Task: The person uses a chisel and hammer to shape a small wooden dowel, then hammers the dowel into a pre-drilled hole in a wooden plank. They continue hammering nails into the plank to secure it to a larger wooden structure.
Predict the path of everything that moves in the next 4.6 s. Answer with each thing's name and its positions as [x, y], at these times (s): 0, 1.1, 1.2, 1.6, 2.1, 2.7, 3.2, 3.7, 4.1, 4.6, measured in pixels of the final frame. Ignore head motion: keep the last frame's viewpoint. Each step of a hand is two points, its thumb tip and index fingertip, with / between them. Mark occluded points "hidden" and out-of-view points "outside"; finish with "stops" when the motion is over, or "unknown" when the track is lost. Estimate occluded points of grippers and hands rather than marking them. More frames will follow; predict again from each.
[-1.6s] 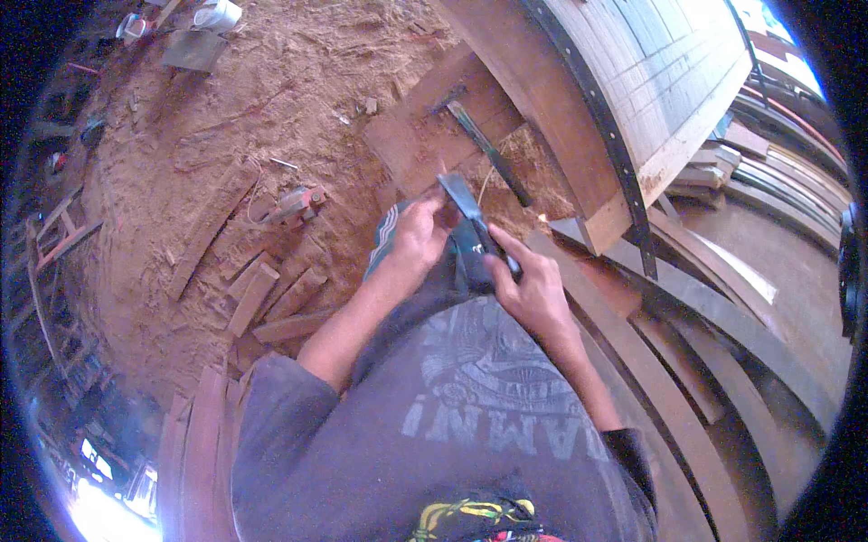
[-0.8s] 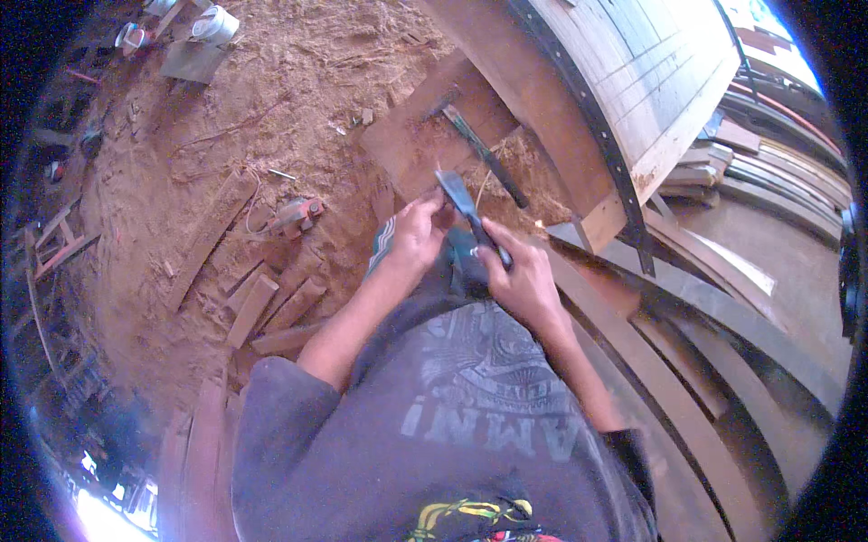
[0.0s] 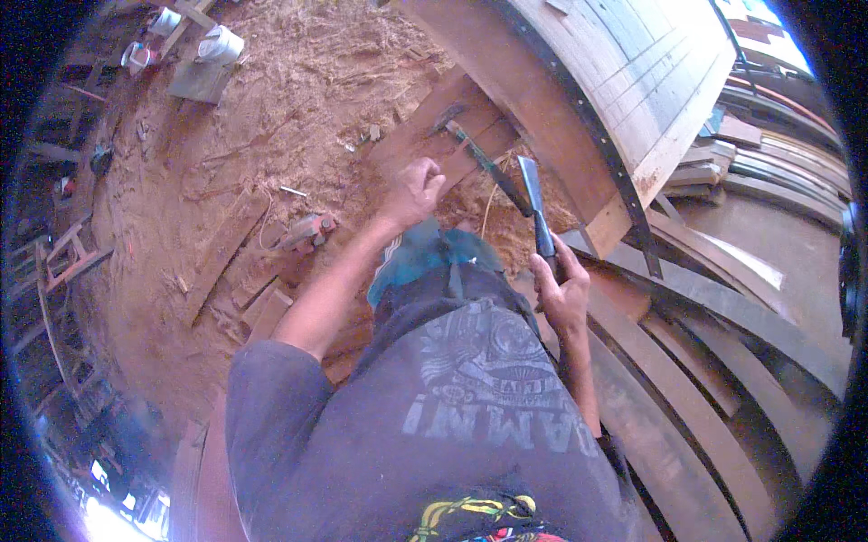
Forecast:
dark steel chisel with wooden handle: [537, 211] [489, 244] [474, 238] [371, 175] [400, 137] [425, 126] [428, 114] [458, 120] [463, 119] [455, 128]
hammer with green and black handle: [487, 164] [487, 164] [487, 164] [475, 141] [542, 189] [559, 211] [590, 212] [556, 207] [540, 193] [535, 180]
left hand: [442, 182]/[437, 177] [469, 234]/[489, 204] [473, 242]/[489, 214] [384, 142]/[379, 149] [424, 119]/[415, 130] [459, 116]/[445, 122] [467, 111]/[458, 109] [486, 140]/[488, 121] [494, 144]/[490, 110] [467, 137]/[475, 128]
right hand: [534, 258]/[548, 234] [497, 267]/[506, 228] [492, 255]/[500, 212] [495, 187]/[511, 172] [536, 233]/[542, 243] [544, 257]/[549, 266] [557, 257]/[561, 275] [559, 259]/[567, 246] [553, 252]/[561, 238] [549, 240]/[558, 227]

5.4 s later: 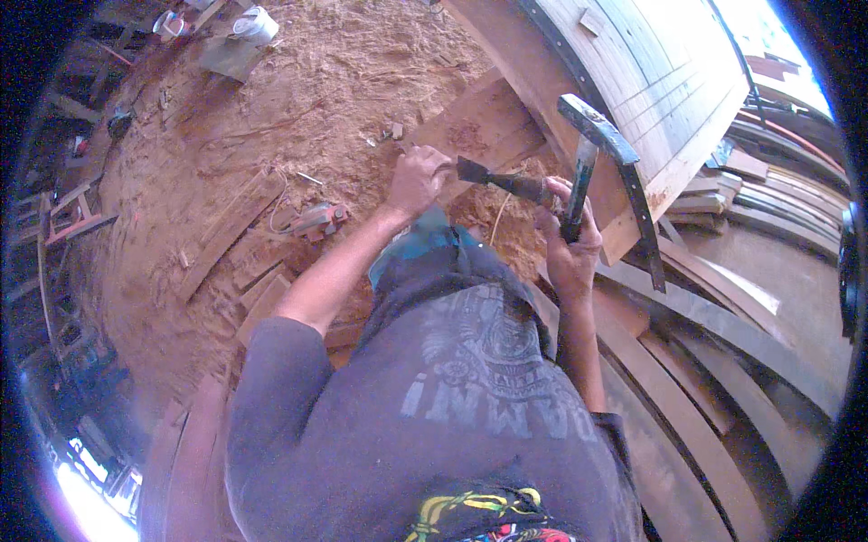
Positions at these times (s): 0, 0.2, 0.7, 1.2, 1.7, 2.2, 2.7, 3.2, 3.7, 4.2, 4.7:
dark steel chisel with wooden handle: [505, 182] [519, 186] [525, 179] [511, 158] [496, 151] [511, 152] [503, 156] [521, 163] [522, 205] [522, 211] [522, 217]
hammer with green and black handle: [582, 176] [616, 207] [618, 214] [582, 184] [552, 166] [515, 140] [562, 194] [603, 197] [617, 151] [635, 162] [635, 162]
left hand: [447, 173]/[448, 164] [445, 165]/[446, 162] [452, 172]/[447, 163] [452, 161]/[444, 155] [450, 159]/[445, 156] [510, 182]/[515, 149] [502, 171]/[513, 148] [507, 174]/[512, 165] [496, 199]/[495, 184] [503, 205]/[507, 186] [435, 168]/[439, 159]
right hand: [542, 211]/[549, 186] [556, 221]/[567, 197] [559, 227]/[571, 199] [539, 208]/[548, 178] [517, 196]/[528, 166] [503, 176]/[517, 144] [588, 248]/[594, 246] [595, 229]/[594, 234] [610, 167]/[616, 153] [517, 211]/[524, 191] [529, 240]/[538, 227]

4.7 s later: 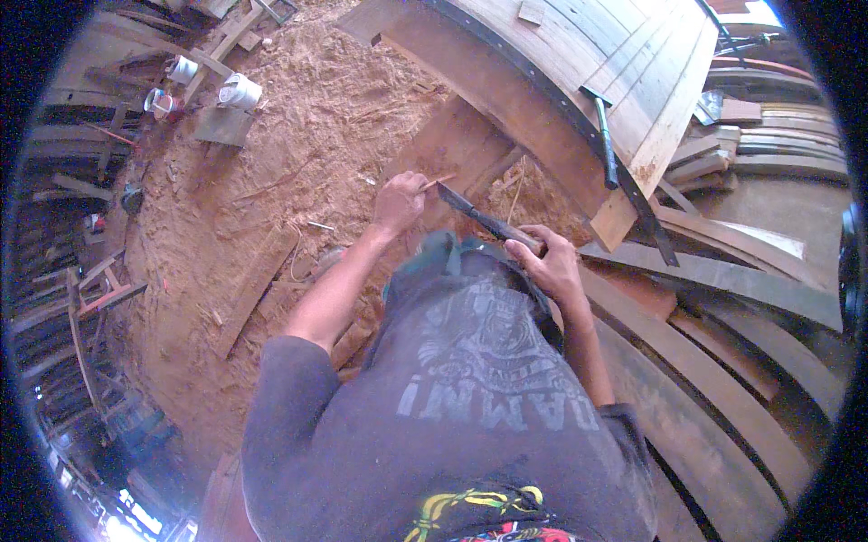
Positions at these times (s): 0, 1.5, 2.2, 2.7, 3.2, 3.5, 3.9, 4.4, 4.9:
dark steel chisel with wooden handle: [488, 222] [470, 171] [474, 182] [478, 192] [478, 192] [478, 192] [468, 171] [510, 199] [468, 191]
small wooden dowel: [435, 183] [450, 202] [455, 145] [450, 150] [453, 114] [452, 137] [424, 177] [430, 185] hidden
left hand: [420, 194]/[422, 184] [426, 209]/[429, 203] [449, 150]/[438, 145] [442, 155]/[431, 155] [445, 114]/[439, 110] [446, 140]/[437, 144] [414, 185]/[411, 179] [430, 188]/[426, 176] [475, 186]/[473, 168]
right hand: [517, 242]/[525, 227] [488, 205]/[505, 195] [462, 151]/[474, 149] [464, 157]/[469, 151] [470, 126]/[474, 119] [461, 153]/[473, 143] [478, 208]/[491, 188] [531, 228]/[518, 230] [555, 180]/[541, 186]

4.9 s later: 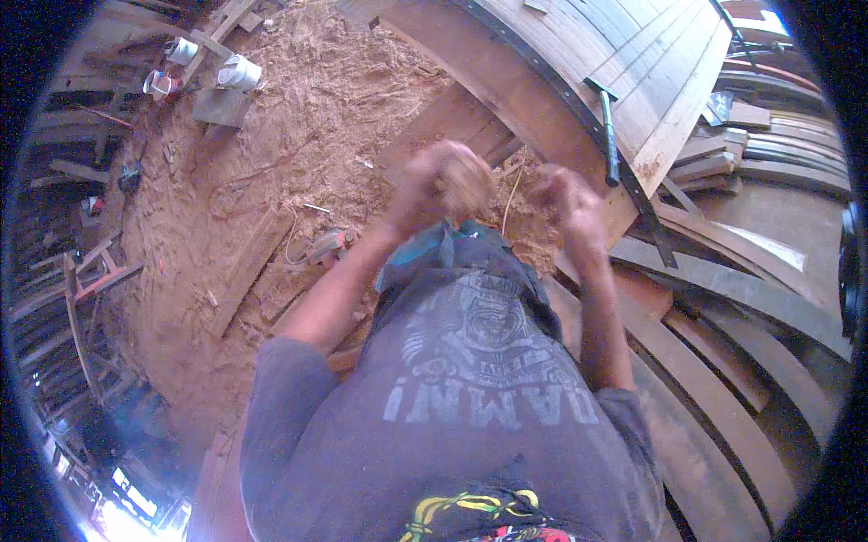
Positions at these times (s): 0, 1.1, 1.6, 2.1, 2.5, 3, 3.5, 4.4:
dark steel chisel with wooden handle: [462, 183] [437, 124] [447, 120] [447, 128] [454, 124] [461, 131] [483, 195] [503, 177]
hammer with green and black handle: [609, 131] [626, 152] [602, 177] [628, 144] [565, 119] [605, 106] [604, 117] [620, 130]
left hand: [472, 174]/[471, 156] [469, 127]/[449, 138] [474, 137]/[465, 139] [475, 140]/[469, 135] [478, 141]/[475, 129] [475, 149]/[470, 140] [493, 204]/[496, 189] [423, 166]/[415, 161]
right hand: [555, 174]/[541, 178] [613, 203]/[618, 190] [582, 230]/[579, 218] [606, 217]/[607, 210] [565, 185]/[576, 191] [593, 140]/[598, 138] [583, 137]/[600, 128] [521, 206]/[525, 189]

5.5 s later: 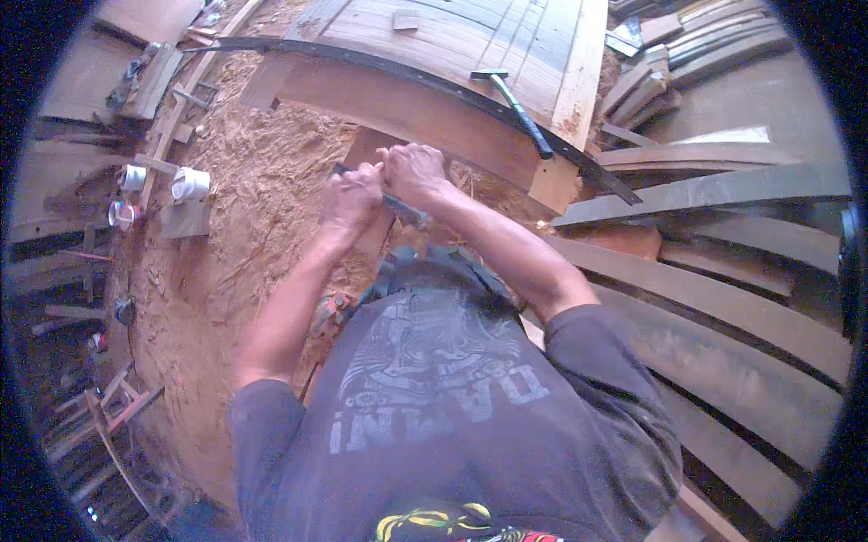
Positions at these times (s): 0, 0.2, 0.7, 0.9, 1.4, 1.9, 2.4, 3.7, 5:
small wooden dowel: hidden [421, 150] [564, 173] [555, 166] [551, 165] [547, 175] [550, 168] [569, 144] [548, 137]
left hand: [373, 176]/[365, 179] [374, 162]/[370, 166] [395, 212]/[395, 216] [395, 218]/[395, 222] [402, 250]/[403, 255] [400, 253]/[400, 258] [443, 223]/[440, 219] [529, 204]/[534, 174] [509, 217]/[500, 192]
right hand: [384, 175]/[395, 173] [440, 153]/[440, 153] [565, 175]/[566, 171] [559, 167]/[560, 164] [556, 168]/[558, 167] [555, 179]/[557, 178] [557, 175]/[559, 172] [575, 152]/[576, 147] [548, 138]/[553, 125]

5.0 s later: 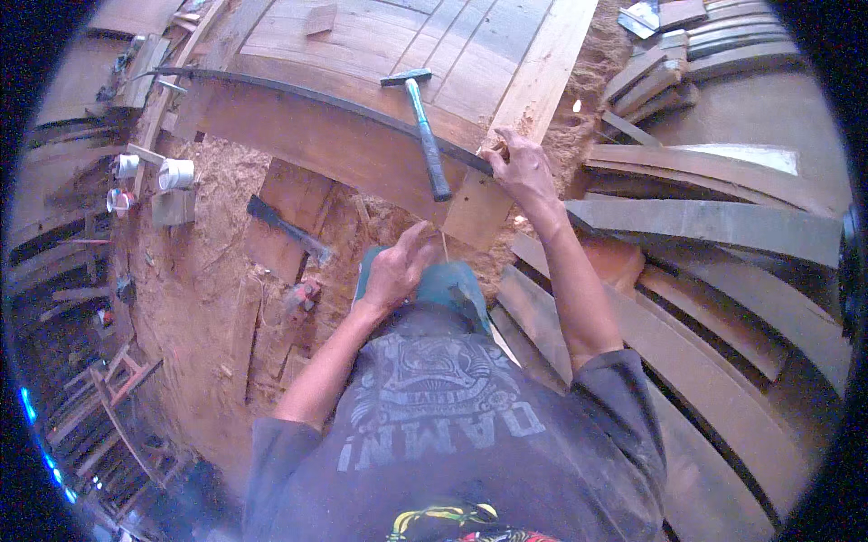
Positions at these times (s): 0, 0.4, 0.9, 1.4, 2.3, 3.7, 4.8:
hammer with green and black handle: [425, 133] [425, 133] [425, 133] [425, 133] [421, 150] [634, 197] [544, 171]
small wooden dowel: [490, 149] [501, 148] [497, 142] [481, 141] [483, 92] [478, 151] [482, 146]
left hand: [429, 252]/[422, 222] [372, 259]/[369, 241] [452, 146]/[453, 131] [477, 151]/[473, 145] [471, 95]/[470, 89] [475, 153]/[474, 147] [474, 154]/[478, 145]
right hand: [488, 150]/[498, 132] [502, 149]/[508, 144] [503, 146]/[504, 141] [491, 162]/[483, 143] [405, 152]/[393, 161] [604, 224]/[603, 235] [553, 199]/[564, 197]

